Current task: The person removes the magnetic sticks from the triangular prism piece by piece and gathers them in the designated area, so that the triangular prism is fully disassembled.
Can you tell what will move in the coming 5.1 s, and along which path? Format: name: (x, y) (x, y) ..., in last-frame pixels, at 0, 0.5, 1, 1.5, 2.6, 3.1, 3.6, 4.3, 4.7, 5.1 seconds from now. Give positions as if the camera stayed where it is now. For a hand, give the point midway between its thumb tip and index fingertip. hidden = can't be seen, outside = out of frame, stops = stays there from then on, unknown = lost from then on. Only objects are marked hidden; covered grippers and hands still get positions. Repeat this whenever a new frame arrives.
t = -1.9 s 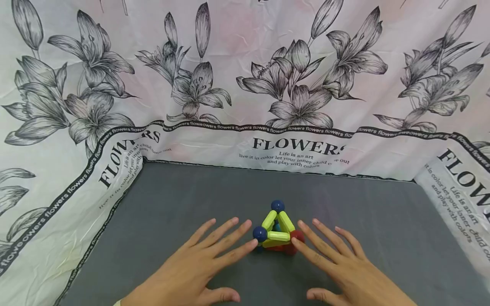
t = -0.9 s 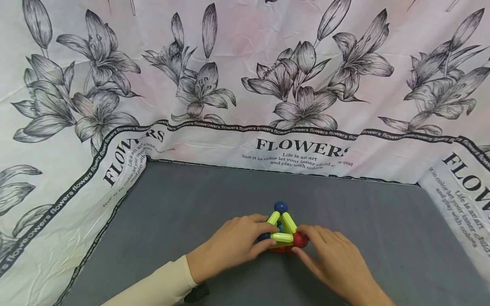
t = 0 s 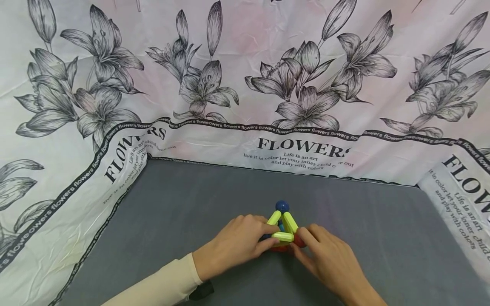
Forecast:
red magnetic ball: (299, 240) (299, 240) (301, 242) (301, 242) (332, 212) (334, 194) (334, 188) (331, 188) stops
right hand: (299, 244) (298, 242) (300, 244) (300, 243) (329, 211) (335, 193) (334, 186) (330, 185) (335, 187) (324, 195)

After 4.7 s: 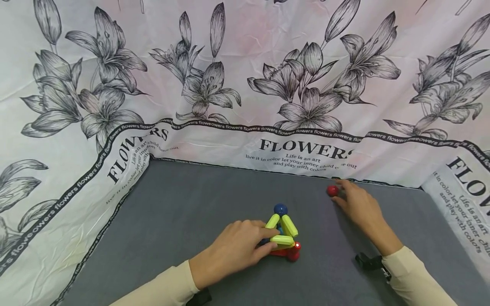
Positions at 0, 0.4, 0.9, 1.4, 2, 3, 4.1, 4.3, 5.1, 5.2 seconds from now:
short lime-green magnetic stick: (289, 225) (289, 225) (289, 225) (288, 224) (294, 222) (310, 205) (306, 183) stops
right hand: (337, 188) (326, 196) (292, 218) (287, 222) (290, 218) (306, 205) (309, 184) stops

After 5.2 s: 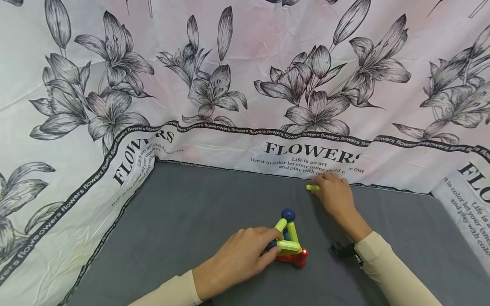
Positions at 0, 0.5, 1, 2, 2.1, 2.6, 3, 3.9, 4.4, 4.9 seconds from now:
short lime-green magnetic stick: (288, 245) (288, 245) (288, 245) (287, 246) (287, 246) (287, 247) (289, 247) (318, 211) (321, 203) (317, 197)
right hand: (316, 187) (314, 201) (300, 230) (282, 246) (281, 246) (281, 246) (284, 246) (319, 213) (322, 205) (321, 198)

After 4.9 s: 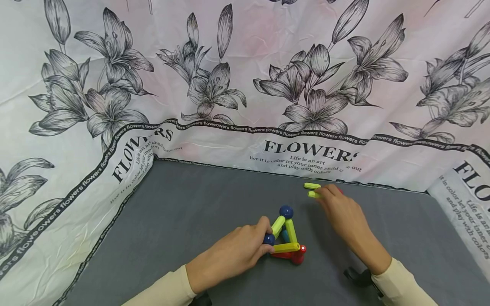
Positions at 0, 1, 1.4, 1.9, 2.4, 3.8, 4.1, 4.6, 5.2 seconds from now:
right hand: (319, 196) (315, 194) (316, 194) (317, 194) (312, 221) (300, 254) stops

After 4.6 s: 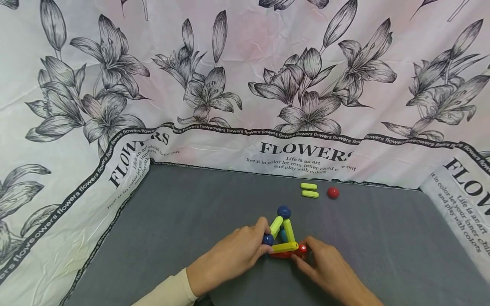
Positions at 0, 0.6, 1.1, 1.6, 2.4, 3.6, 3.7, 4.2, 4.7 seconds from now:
short red magnetic stick: (302, 250) (305, 253) (305, 253) (318, 238) (320, 208) (311, 203) stops
right hand: (298, 253) (300, 254) (301, 254) (315, 235) (323, 211) (315, 203) (315, 203) (316, 201) (303, 229)

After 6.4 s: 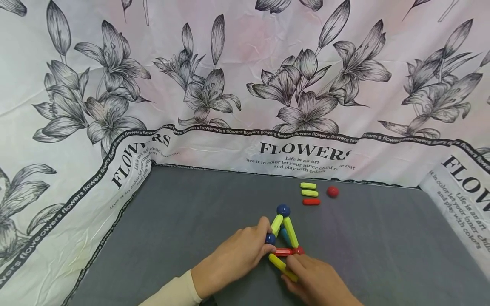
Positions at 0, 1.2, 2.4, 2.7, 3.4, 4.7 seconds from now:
long yellow magnetic stick: (283, 268) (282, 266) (337, 224) (349, 215) (354, 197) (349, 190)
right hand: (289, 278) (280, 263) (336, 224) (346, 214) (356, 197) (352, 188)

